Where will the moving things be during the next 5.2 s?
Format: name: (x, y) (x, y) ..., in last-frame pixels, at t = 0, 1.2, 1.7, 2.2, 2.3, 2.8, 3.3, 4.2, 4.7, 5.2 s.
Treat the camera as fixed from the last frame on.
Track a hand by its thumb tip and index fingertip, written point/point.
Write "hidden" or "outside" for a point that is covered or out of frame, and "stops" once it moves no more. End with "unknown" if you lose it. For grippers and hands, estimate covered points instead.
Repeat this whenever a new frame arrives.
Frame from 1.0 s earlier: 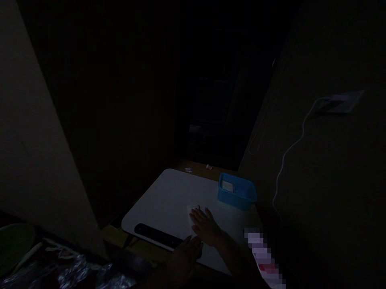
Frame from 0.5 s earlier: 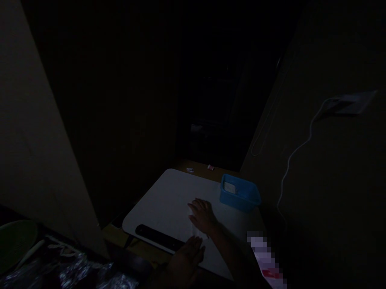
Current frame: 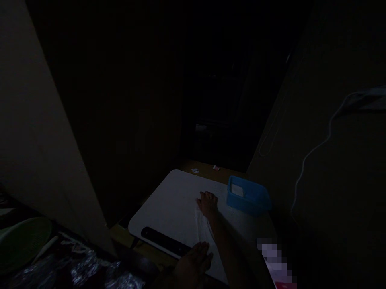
left hand: (206, 280)/(214, 256) (202, 242)/(205, 242) (195, 247)/(201, 237) (192, 243)/(199, 241) (191, 243)/(198, 242) (192, 242)/(197, 245) (193, 234)/(197, 229) (204, 233)/(209, 221) (202, 230)/(208, 220) unknown
right hand: (198, 199)/(201, 194) (217, 255)/(211, 244) (208, 248)/(202, 243) (213, 252)/(203, 245) (212, 251)/(203, 245) (211, 254)/(202, 249) (208, 238)/(209, 246) (210, 236)/(207, 221) (206, 242)/(205, 225) (213, 223)/(209, 216)

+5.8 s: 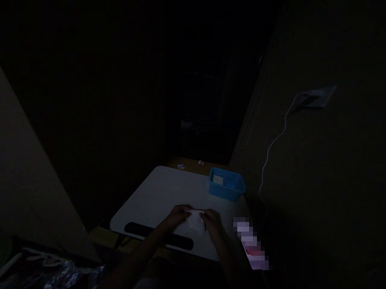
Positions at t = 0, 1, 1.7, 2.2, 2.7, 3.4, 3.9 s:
right hand: (199, 212)/(199, 217) (197, 212)/(196, 217) (200, 210)/(196, 206) (201, 212)/(198, 210) (205, 212)/(203, 207) (198, 214)/(198, 215) (202, 212)/(201, 208)

